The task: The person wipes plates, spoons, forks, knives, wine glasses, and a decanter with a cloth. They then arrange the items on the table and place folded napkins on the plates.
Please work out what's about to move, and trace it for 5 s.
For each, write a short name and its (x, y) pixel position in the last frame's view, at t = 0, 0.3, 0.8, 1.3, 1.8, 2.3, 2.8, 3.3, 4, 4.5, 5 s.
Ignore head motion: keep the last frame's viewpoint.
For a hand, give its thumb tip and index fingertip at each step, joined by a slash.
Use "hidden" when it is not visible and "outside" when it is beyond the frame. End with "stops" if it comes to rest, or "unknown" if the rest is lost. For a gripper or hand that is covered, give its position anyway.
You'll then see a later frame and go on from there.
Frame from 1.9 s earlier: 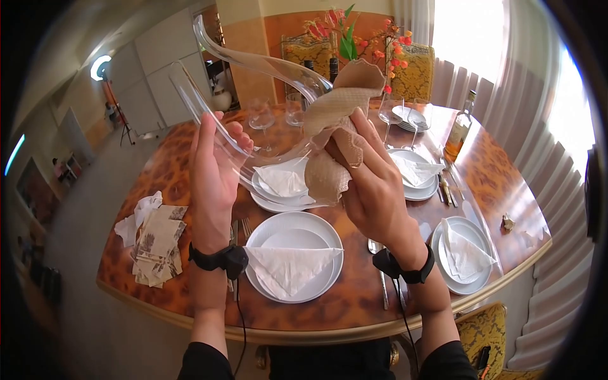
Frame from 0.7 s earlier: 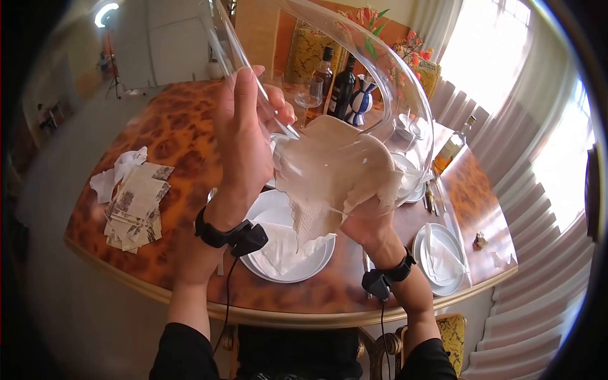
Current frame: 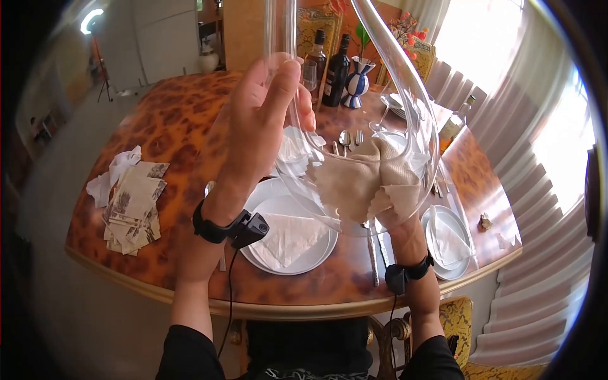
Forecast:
clear U-shaped glass decanter: (356, 185) (356, 192) (352, 177) (367, 190) (376, 181) (381, 169) (360, 185) (375, 171) (325, 163) (324, 107) (376, 199)
beige cloth: (366, 180) (350, 195) (384, 185) (372, 206) (418, 188) (422, 180) (385, 187) (386, 182) (373, 166) (363, 154) (384, 155)
left hand: (292, 63)/(305, 67) (290, 63)/(302, 66) (287, 63)/(298, 71) (325, 88)/(327, 88) (340, 109)/(333, 97) (377, 140)/(367, 122) (402, 179)/(391, 135) (394, 166)/(384, 131) (278, 75)/(310, 86) (295, 86)/(339, 92) (388, 221)/(394, 181)
right hand: (385, 179)/(371, 166) (377, 192)/(362, 179) (398, 198)/(384, 180) (372, 246)/(364, 231) (379, 207)/(390, 191) (402, 180)/(404, 165) (394, 178)/(377, 170) (373, 217)/(377, 185) (333, 208)/(353, 197) (326, 206)/(323, 166) (379, 218)/(378, 174)

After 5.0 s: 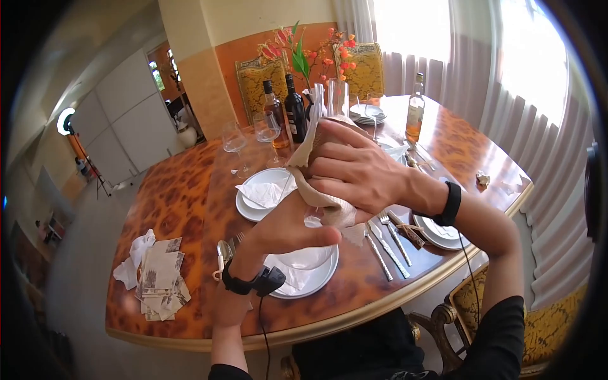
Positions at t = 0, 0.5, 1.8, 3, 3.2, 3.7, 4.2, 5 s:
clear U-shaped glass decanter: (321, 204) (296, 151) (313, 153) (333, 76) (368, 110) (344, 192) (334, 189) (347, 231)
beige cloth: (313, 171) (393, 224) (409, 222) (395, 114) (402, 143) (383, 176) (326, 148) (337, 127)
left hand: (325, 215)/(337, 186) (331, 224)/(332, 204) (318, 177)/(275, 142) (367, 100)/(282, 84) (368, 146)/(316, 102) (351, 170)/(349, 165) (346, 201)/(338, 198) (337, 188)/(329, 182)
right hand: (330, 217)/(316, 186) (378, 227)/(374, 211) (388, 207)/(396, 208) (390, 60)/(376, 74) (396, 88)/(386, 99) (361, 141)/(361, 141) (332, 151)/(334, 144) (364, 100)/(348, 91)

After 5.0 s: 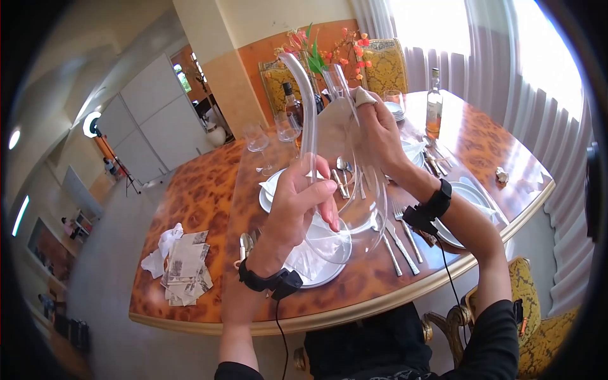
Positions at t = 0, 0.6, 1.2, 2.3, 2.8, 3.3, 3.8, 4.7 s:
clear U-shaped glass decanter: (347, 223) (351, 232) (351, 234) (342, 233) (335, 181) (341, 125) (323, 129) (307, 143)
beige cloth: (342, 128) (351, 148) (355, 148) (403, 151) (399, 135) (390, 113) (350, 131) (333, 145)
left hand: (332, 183)/(326, 178) (327, 197)/(326, 188) (330, 201)/(329, 189) (317, 203)/(323, 188) (301, 127)/(312, 117) (246, 179)/(253, 184) (217, 211)/(222, 214) (220, 216)/(227, 221)
right hand: (365, 102)/(351, 94) (377, 125)/(363, 122) (367, 163)/(363, 167) (403, 119)/(388, 119) (354, 97)/(359, 112) (353, 75)/(371, 90) (320, 99)/(337, 109) (301, 120)/(320, 124)

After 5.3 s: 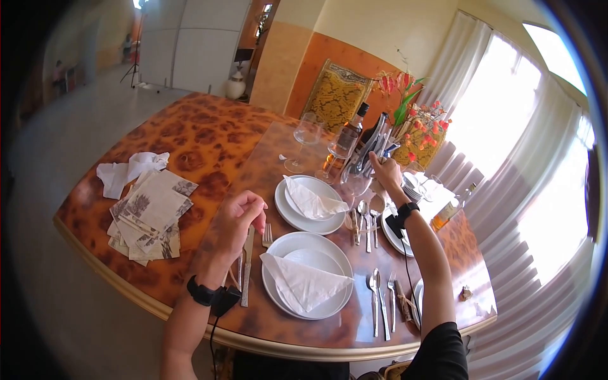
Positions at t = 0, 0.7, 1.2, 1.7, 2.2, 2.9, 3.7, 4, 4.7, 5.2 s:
clear U-shaped glass decanter: (358, 176) (364, 177) (364, 177) (364, 177) (364, 177) (368, 173) (388, 166) (395, 160) (330, 96) (275, 139)
beige cloth: (378, 195) (430, 252) (441, 267) (428, 265) (415, 236) (384, 190) (406, 188) (410, 186) (361, 143) (299, 165)
clear wine glass: (342, 144) (342, 144) (342, 144) (342, 144) (342, 144) (345, 143) (346, 142) (358, 117) (236, 85) (213, 116)
left hand: (262, 200)/(264, 210) outside unknown
right hand: (373, 154)/(381, 171) (438, 219)/(430, 219) (453, 231)/(444, 231) (435, 231)/(427, 232) (416, 203)/(412, 208) (373, 157)/(381, 166) (402, 153)/(404, 163) (408, 152)/(410, 159) (351, 94)/(355, 98) (281, 126)/(290, 128)

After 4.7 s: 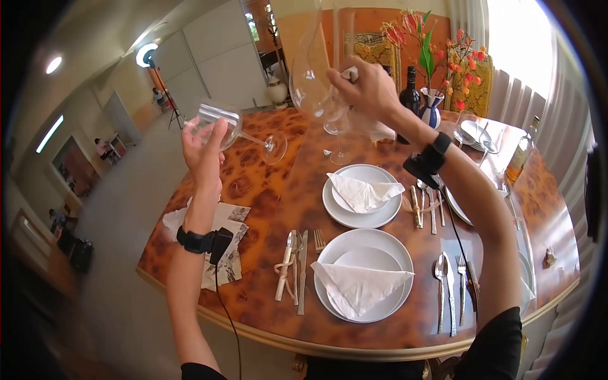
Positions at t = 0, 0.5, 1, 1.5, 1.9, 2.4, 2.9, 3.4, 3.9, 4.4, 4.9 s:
clear U-shaped glass decanter: (318, 85) (304, 141) (305, 142) (310, 138) stops
beige cloth: (372, 123) (335, 160) (336, 161) (389, 175) (416, 159) (409, 144) (401, 158) (408, 163) (409, 162) (414, 164) (417, 160)
clear wine glass: (219, 126) (215, 161) (230, 161) (312, 133) (370, 102) (392, 98) (384, 119) (387, 120) stops
clear wine glass: (337, 122) (337, 122) (337, 122) (337, 122) (337, 122) (337, 122) (337, 122) (338, 115) (359, 117) stops
left hand: (224, 120)/(200, 118) (216, 162)/(196, 150) (235, 163)/(219, 150) (318, 130)/(292, 111) (384, 101)/(344, 83) (339, 110)/(324, 106) (361, 112)/(325, 96) (350, 116)/(319, 104) (373, 118)/(346, 104) (368, 119)/(346, 103) (325, 126)/(293, 119)
right hand: (331, 76)/(345, 75) (300, 129)/(313, 126) (300, 130)/(315, 133) (334, 149)/(334, 128) (369, 129)/(383, 102) (389, 104)/(401, 102) (381, 126)/(394, 117) (386, 133)/(396, 120) (390, 131)/(402, 120) (394, 131)/(409, 120) (394, 127)/(411, 116)

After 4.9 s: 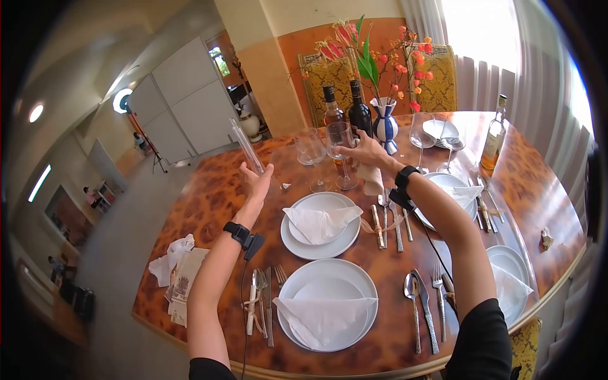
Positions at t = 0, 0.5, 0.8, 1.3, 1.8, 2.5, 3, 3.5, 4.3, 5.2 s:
clear U-shaped glass decanter: (261, 178) (261, 174) (260, 172) (270, 166) (282, 171) (281, 176) (281, 175) (280, 173) (280, 173) (278, 181)
beige cloth: (371, 179) (369, 178) (369, 177) (381, 178) (439, 166) (453, 187) (462, 245) (473, 272) (465, 264) (482, 235)
left hand: (270, 164)/(242, 162) (270, 166)/(248, 159) (267, 166)/(254, 162) (278, 160)/(264, 155) (291, 162)/(276, 158) (277, 166)/(268, 168) (278, 174)/(268, 172) (289, 173)/(281, 173) (280, 176)/(265, 169) (245, 254)/(256, 257)
right hand: (339, 151)/(361, 133) (338, 150)/(352, 140) (338, 152)/(354, 138) (349, 145)/(371, 129) (414, 118)/(421, 127) (433, 135)/(439, 147) (446, 195)/(444, 201) (459, 228)/(456, 234) (451, 217)/(449, 222) (479, 186)/(474, 184)

